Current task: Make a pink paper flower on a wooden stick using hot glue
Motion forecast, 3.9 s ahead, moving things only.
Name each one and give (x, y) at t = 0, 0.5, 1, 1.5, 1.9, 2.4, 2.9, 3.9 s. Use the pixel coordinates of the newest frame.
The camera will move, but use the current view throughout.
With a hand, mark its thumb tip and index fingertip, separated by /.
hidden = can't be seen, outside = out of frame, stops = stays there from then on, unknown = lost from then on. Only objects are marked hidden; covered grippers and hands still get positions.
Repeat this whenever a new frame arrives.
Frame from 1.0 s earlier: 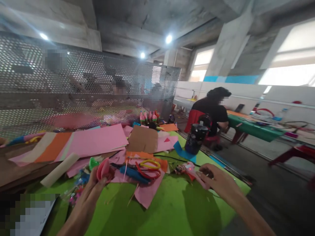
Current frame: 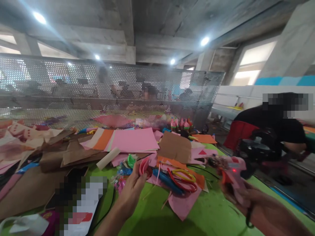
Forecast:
pink hot glue gun: (232, 172) (183, 169) (172, 169) stops
right hand: (232, 184)/(225, 182) (184, 175)/(182, 180) (172, 176)/(164, 166) (171, 176)/(165, 167) (171, 176)/(165, 165) (171, 175)/(165, 165) (170, 176)/(165, 166) (171, 176)/(167, 172)

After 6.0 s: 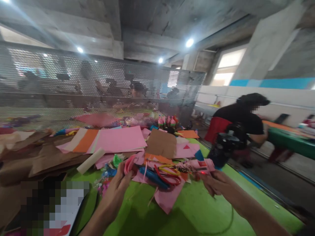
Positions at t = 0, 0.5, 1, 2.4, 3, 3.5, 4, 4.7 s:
pink paper flower: (130, 165) (131, 166) (134, 167) (135, 170) (135, 171) stops
pink hot glue gun: (199, 168) (221, 191) stops
left hand: (131, 169)/(134, 162) (133, 171)/(136, 163) (137, 171)/(138, 162) (138, 175)/(135, 163) (138, 177)/(137, 163) (138, 177)/(136, 164) (139, 176)/(141, 165) (141, 175)/(143, 166)
right hand: (198, 172)/(210, 190) (221, 175)/(222, 178) (140, 175)/(136, 177) (148, 174)/(139, 177) (148, 177)/(140, 180) (146, 179)/(138, 180) (145, 175)/(137, 177) (145, 171)/(142, 172)

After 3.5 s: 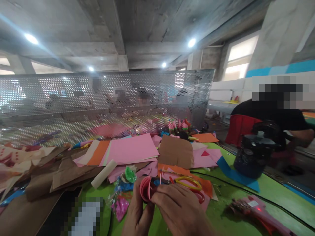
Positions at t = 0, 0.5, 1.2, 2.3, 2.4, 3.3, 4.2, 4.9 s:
left hand: (150, 196)/(147, 178) (151, 195)/(153, 180) (154, 194)/(155, 182) (152, 194)/(152, 180) (151, 193)/(151, 179) (149, 198)/(151, 182) (151, 192)/(148, 179) (150, 197)/(148, 177)
right hand: (159, 200)/(150, 200) (158, 194)/(149, 197) (158, 188)/(154, 190) (159, 191)/(154, 193) (160, 188)/(155, 186) (161, 190)/(161, 193) (159, 186)/(161, 190) (160, 189)/(158, 188)

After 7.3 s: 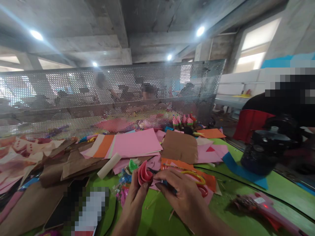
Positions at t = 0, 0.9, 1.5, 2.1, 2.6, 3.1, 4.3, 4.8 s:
left hand: (147, 178)/(145, 163) (150, 178)/(148, 165) (151, 180)/(149, 166) (149, 183)/(149, 170) (150, 182)/(151, 169) (150, 182)/(151, 173) (153, 183)/(152, 170) (151, 181)/(150, 170)
right hand: (157, 183)/(152, 182) (157, 185)/(151, 186) (158, 184)/(153, 187) (158, 183)/(155, 186) (157, 186)/(153, 192) (158, 184)/(157, 185) stops

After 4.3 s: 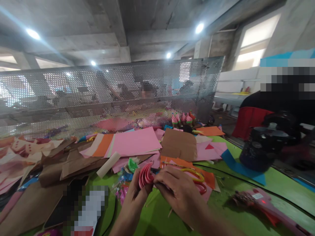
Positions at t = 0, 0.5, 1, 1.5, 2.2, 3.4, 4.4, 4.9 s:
pink paper flower: (146, 176) (145, 176) (145, 175) (145, 175) (144, 177) (151, 183) (141, 173) (140, 172)
left hand: (152, 181)/(151, 168) (150, 179)/(149, 168) (150, 179)/(147, 167) (150, 178)/(148, 167) (148, 181)/(146, 171) (152, 189)/(155, 179) (144, 176)/(143, 164) (144, 176)/(145, 165)
right hand: (157, 183)/(154, 185) (156, 182)/(155, 184) (157, 182)/(155, 186) (157, 182)/(154, 185) (276, 201)/(268, 191) (156, 185)/(150, 186) unknown

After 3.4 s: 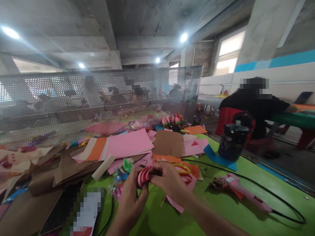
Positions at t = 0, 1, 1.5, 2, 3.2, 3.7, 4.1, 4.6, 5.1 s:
pink paper flower: (145, 176) (136, 169) (135, 168) (138, 169) stops
pink hot glue gun: (236, 188) hidden hidden hidden (163, 168) stops
left hand: (146, 181)/(148, 172) (139, 171)/(137, 161) (138, 171)/(139, 162) (141, 171)/(142, 164) stops

